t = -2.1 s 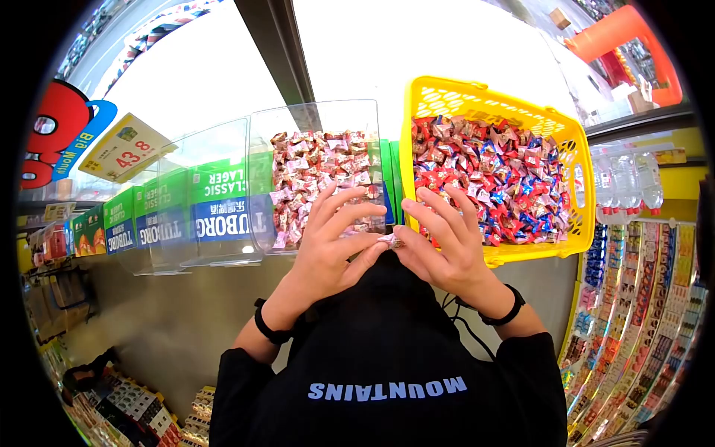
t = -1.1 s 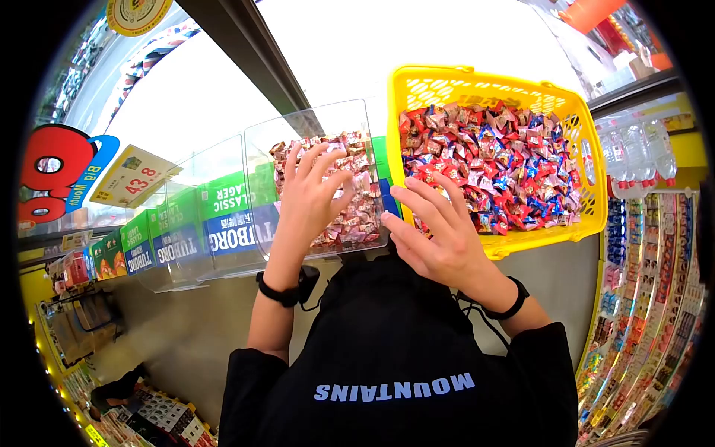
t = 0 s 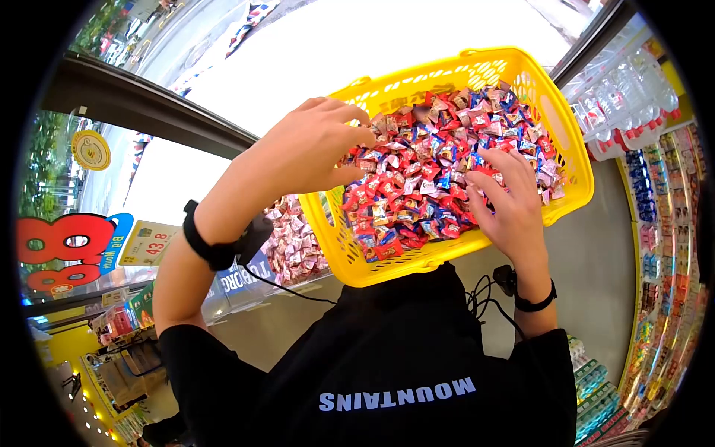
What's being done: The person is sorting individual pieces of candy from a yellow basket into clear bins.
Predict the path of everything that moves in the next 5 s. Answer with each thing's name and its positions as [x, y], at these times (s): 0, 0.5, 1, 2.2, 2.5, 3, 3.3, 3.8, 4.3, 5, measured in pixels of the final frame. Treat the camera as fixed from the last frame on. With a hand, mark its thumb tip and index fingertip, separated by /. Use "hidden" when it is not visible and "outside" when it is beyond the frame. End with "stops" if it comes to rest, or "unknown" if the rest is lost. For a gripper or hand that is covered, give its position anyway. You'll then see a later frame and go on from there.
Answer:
pink-brown wrapped candy: hidden hidden hidden [387, 196] [422, 206] [269, 217] [278, 235] hidden hidden hidden
left hand: [354, 170]/[364, 149] [336, 183]/[348, 176] [341, 198]/[352, 183] [376, 194]/[365, 187] [409, 209]/[402, 199] [264, 225]/[261, 229] [276, 242]/[272, 238] [300, 245]/[294, 237] [300, 247]/[296, 240] [303, 249]/[300, 242]
right hand: [475, 189]/[475, 178] [473, 193]/[478, 183] [473, 193]/[480, 184] [475, 196]/[482, 187] [463, 210]/[470, 190] [465, 194]/[469, 179] [464, 196]/[465, 181] [458, 205]/[457, 189] [443, 190]/[423, 180] [443, 182]/[431, 178]

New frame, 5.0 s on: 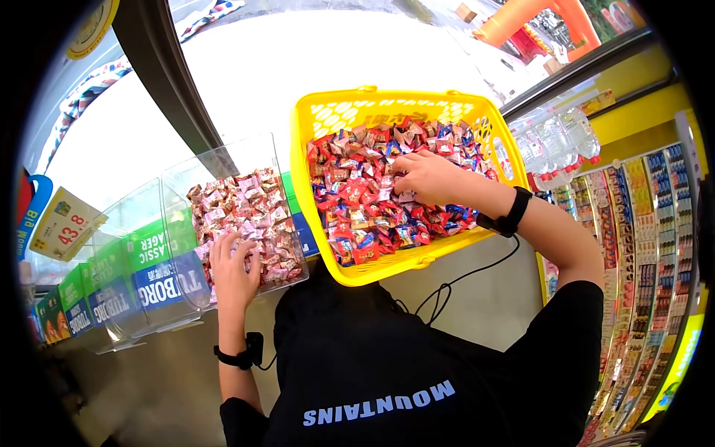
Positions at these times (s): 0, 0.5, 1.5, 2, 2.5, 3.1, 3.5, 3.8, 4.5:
pink wrapped candy: [404, 196] [373, 244] [344, 259] [237, 249] hidden hidden hidden hidden hidden
pink wrapped candy: hidden hidden hidden hidden hidden [357, 220] [359, 257] [233, 235] hidden
left hand: [253, 255]/[250, 247] [298, 253]/[295, 228] [340, 271]/[329, 259] [230, 249]/[225, 249] [257, 260]/[252, 252] [312, 254]/[303, 233] [345, 260]/[343, 253] [231, 236]/[226, 235] [251, 261]/[247, 259]
right hand: [411, 196]/[399, 191] [381, 249]/[384, 231] [363, 260]/[359, 250] [390, 207]/[385, 192] [376, 165]/[372, 148] [370, 218]/[365, 205] [370, 263]/[367, 248] [383, 227]/[379, 211] [396, 200]/[383, 190]

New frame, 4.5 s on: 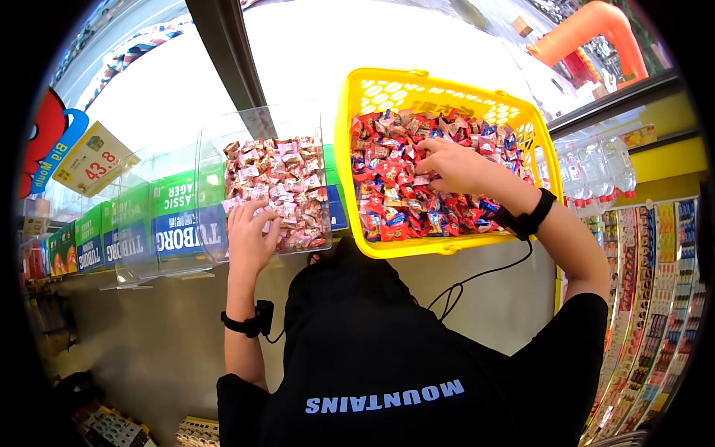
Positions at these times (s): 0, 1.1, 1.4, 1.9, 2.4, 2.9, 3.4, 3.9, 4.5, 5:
pink wrapped candy: hidden [433, 218] [428, 224] [257, 208] hidden hidden hidden hidden hidden hidden
pink-brown wrapped candy: hidden hidden hidden hidden hidden hidden hidden [468, 182] [346, 218] [294, 221]
left hand: [276, 222]/[273, 219] [431, 226]/[432, 216] [414, 224]/[418, 219] [260, 211]/[252, 215] [305, 182]/[295, 159] [486, 129]/[491, 114] [422, 145]/[430, 145] [466, 187]/[472, 175] [340, 237]/[340, 218] [294, 227]/[285, 215]
right hand: [432, 187]/[421, 175] [442, 226]/[442, 214] [443, 228]/[445, 216] [445, 220]/[448, 211] [448, 221]/[453, 206] [469, 219]/[478, 206] [507, 210]/[515, 205] [487, 201]/[499, 184] [366, 235]/[368, 217] [341, 236]/[327, 215]

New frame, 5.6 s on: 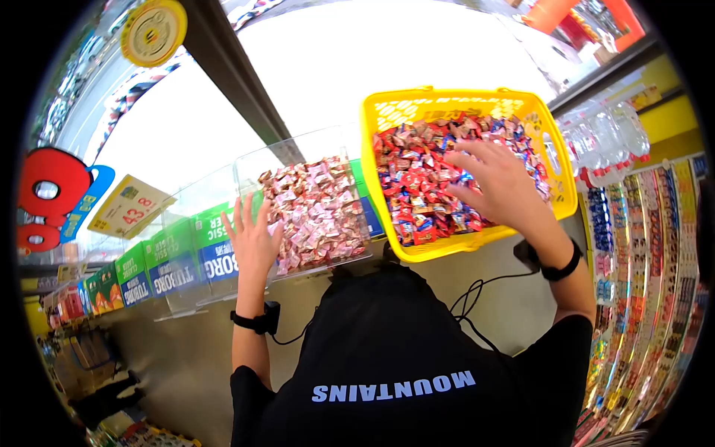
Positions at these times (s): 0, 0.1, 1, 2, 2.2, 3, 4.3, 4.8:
pink wrapped candy: hidden hidden hidden [418, 231] [362, 233] [317, 223] hidden hidden
left hand: [279, 224]/[267, 203] [278, 225]/[267, 203] [271, 225]/[260, 203] [357, 219]/[357, 189] [370, 215]/[373, 196] [318, 230]/[312, 223] [440, 218]/[451, 193] [447, 223]/[457, 204]
right hand: [450, 189]/[451, 160] [454, 169]/[451, 142] [417, 165]/[402, 144] [401, 243]/[374, 194] [396, 268]/[364, 224] [415, 235]/[421, 224] [508, 208]/[513, 195] [506, 208]/[510, 198]

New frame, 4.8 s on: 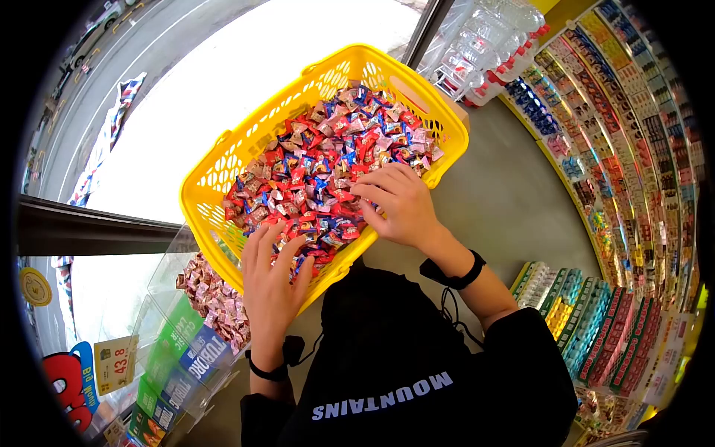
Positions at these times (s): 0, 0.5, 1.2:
left hand: [305, 262]/[300, 241] [299, 266]/[295, 246] [427, 134]/[418, 123]
right hand: [365, 203]/[359, 193] [391, 206]/[386, 194] [480, 153]/[482, 136]

